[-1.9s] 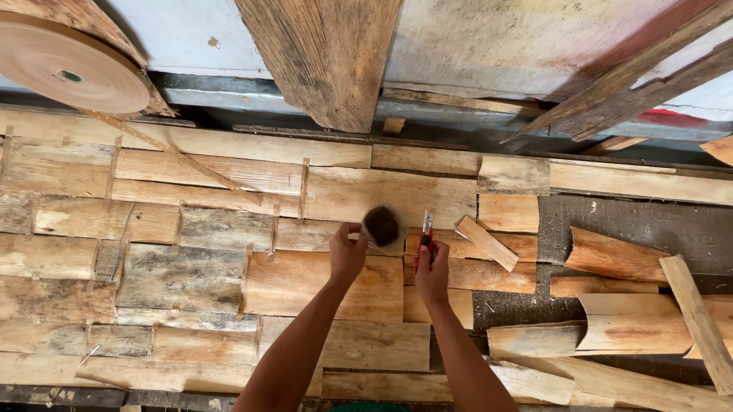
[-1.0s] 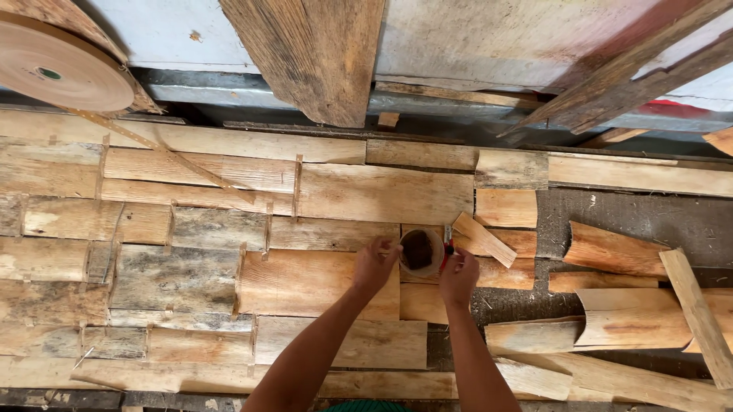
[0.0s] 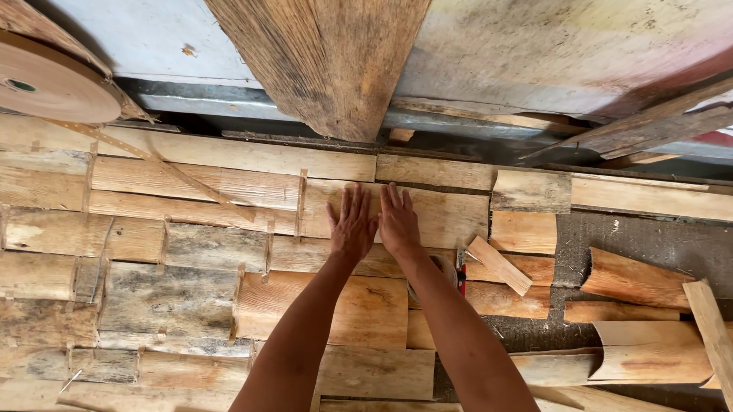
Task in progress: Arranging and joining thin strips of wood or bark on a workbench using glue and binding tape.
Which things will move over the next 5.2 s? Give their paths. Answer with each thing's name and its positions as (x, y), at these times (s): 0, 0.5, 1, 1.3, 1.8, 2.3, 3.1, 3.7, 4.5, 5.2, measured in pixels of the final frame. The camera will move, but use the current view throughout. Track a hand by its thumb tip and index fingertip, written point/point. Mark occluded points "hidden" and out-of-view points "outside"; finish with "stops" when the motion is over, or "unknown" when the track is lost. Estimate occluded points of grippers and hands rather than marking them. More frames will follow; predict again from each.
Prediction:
left hand: (376, 216)/(366, 190) (376, 216)/(367, 190) (376, 218)/(366, 190) (377, 219)/(367, 190) (376, 217)/(366, 188) (376, 217)/(367, 188) (377, 216)/(367, 187) (371, 219)/(361, 193) (357, 300)/(360, 291) (291, 304)/(292, 295)
right hand: (380, 213)/(384, 186) (379, 217)/(384, 188) (382, 219)/(384, 189) (383, 219)/(385, 188) (385, 218)/(385, 187) (388, 191)/(393, 178) (389, 191)/(390, 179) (377, 229)/(378, 217) (374, 308)/(368, 301) (321, 304)/(321, 291)

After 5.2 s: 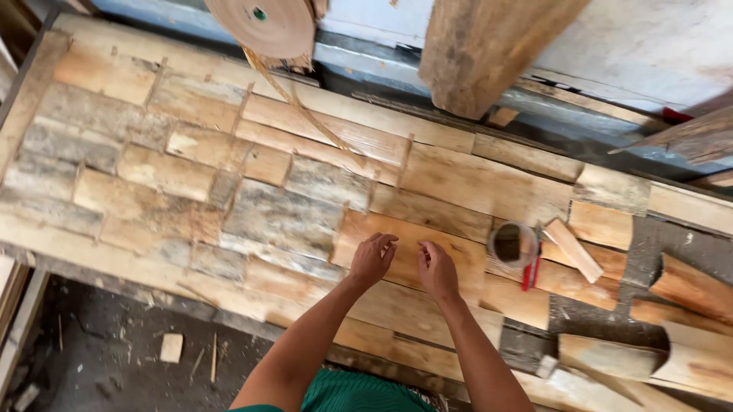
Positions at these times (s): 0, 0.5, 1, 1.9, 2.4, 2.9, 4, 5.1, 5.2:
large roll of brown tape: (259, 15) (259, 15) (259, 15) (259, 15) (273, 11) (273, 11) (265, 4) stops
long strip of perforated brown tape: (307, 113) (307, 113) (307, 113) (294, 98) (297, 114) (297, 159) (288, 191) (293, 200) (295, 198)
left hand: (394, 246)/(396, 239) (296, 179)/(296, 172) (269, 98)/(258, 82) (248, 67)/(234, 37) (310, 156)/(315, 159) (259, 89)/(295, 102) (217, 71)/(257, 74) (288, 119)/(294, 125) (288, 121)/(293, 121)
right hand: (420, 251)/(420, 241) (336, 211)/(342, 201) (313, 165)/(318, 156) (293, 129)/(301, 120) (296, 93)/(300, 96) (290, 181)/(297, 188) (276, 160)/(281, 166) (288, 109)/(291, 120) (292, 107)/(293, 119)

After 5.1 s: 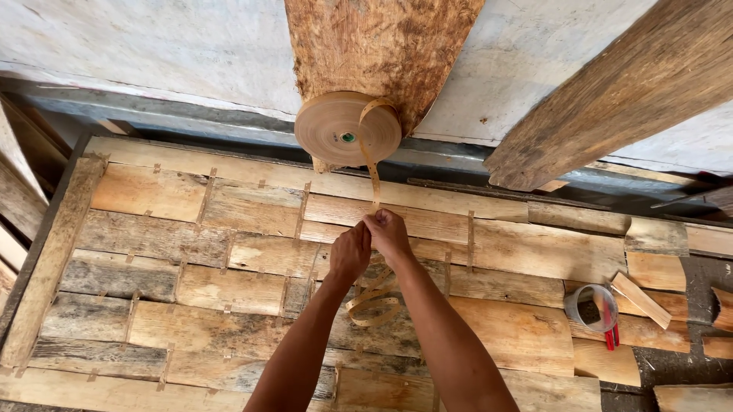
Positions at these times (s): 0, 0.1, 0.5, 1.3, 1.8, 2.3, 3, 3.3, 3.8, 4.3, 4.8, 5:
long strip of perforated brown tape: (369, 300) (371, 298) (372, 290) (374, 297) (374, 292) (391, 283) (409, 338) (409, 338) (400, 332) (394, 302) (413, 321) (433, 322)
left hand: (367, 227)/(367, 229) (367, 229)/(366, 226) (365, 229)/(368, 235) (359, 237)/(372, 259) (417, 276)/(417, 270) (473, 315)/(468, 301) (537, 343)/(528, 345) (548, 345)/(539, 346) (549, 342)/(540, 345) (567, 331)/(554, 337) (572, 309)/(566, 324) (582, 312)/(576, 328)
right hand: (364, 216)/(366, 226) (367, 214)/(368, 224) (372, 223)/(369, 218) (380, 242)/(376, 235) (411, 278)/(410, 278) (472, 313)/(464, 316) (558, 331)/(547, 322) (549, 340)/(537, 336) (551, 338)/(542, 338) (578, 318)/(572, 316) (590, 298)/(597, 295) (580, 303)/(612, 291)

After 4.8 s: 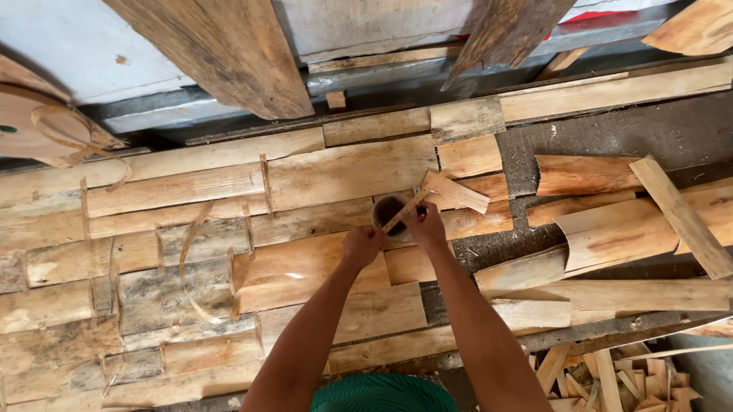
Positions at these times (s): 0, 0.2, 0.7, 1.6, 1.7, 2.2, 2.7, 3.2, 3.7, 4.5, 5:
long strip of perforated brown tape: (189, 292) (211, 287) (207, 293) (192, 301) (192, 302) (198, 304) (186, 300) (189, 295) stops
left hand: (382, 230)/(381, 246) (388, 231)/(385, 248) (364, 246)/(360, 258) (308, 278)/(306, 289) (309, 278)/(307, 289) (317, 289)/(319, 293) (324, 253)/(314, 259) (325, 182)/(318, 157) stops
right hand: (402, 214)/(419, 207) (392, 221)/(427, 200) (393, 222)/(432, 196) (406, 204)/(422, 198) (388, 212)/(397, 211) (366, 206)/(372, 206) (357, 191)/(364, 190) (337, 169)/(342, 167) (338, 166)/(344, 164) (324, 135)/(328, 132) (322, 135)/(327, 132)

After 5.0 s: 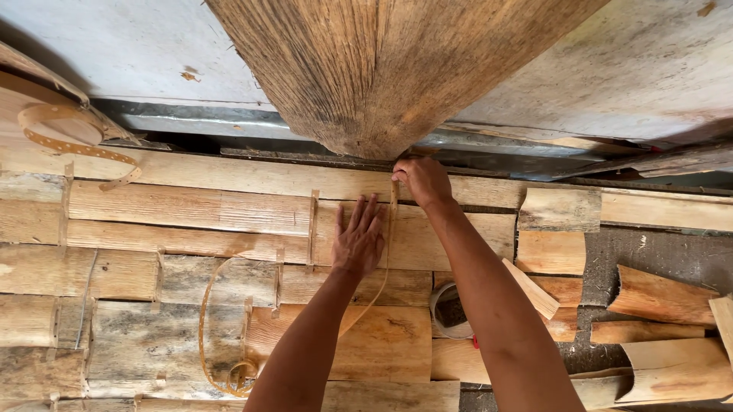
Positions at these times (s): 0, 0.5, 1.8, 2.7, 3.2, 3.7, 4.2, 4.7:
right hand: (390, 176)/(395, 173) (400, 176)/(408, 165) (394, 227)/(400, 233) (396, 236)/(402, 239) (397, 242)/(408, 246) (403, 191)/(408, 201) (392, 185)/(410, 210) (390, 190)/(407, 210)

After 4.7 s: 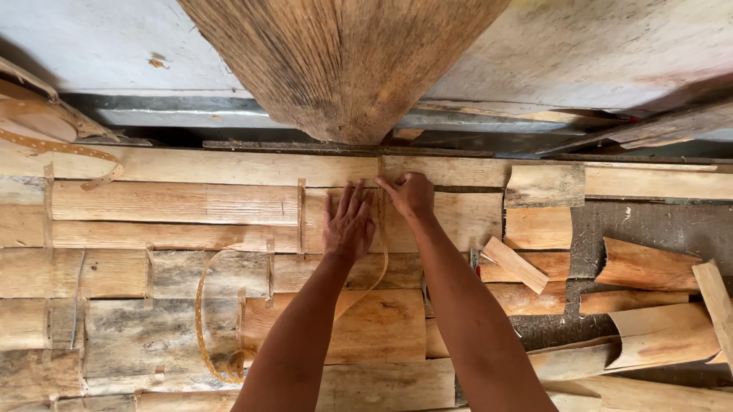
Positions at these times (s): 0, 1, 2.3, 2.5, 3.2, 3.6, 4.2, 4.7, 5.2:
right hand: (377, 177)/(395, 195) (380, 190)/(400, 198) (382, 196)/(395, 199) (379, 206)/(397, 202) (381, 171)/(405, 173) (380, 160)/(407, 172) (379, 153)/(405, 174) (376, 168)/(401, 174) (375, 181)/(398, 176)

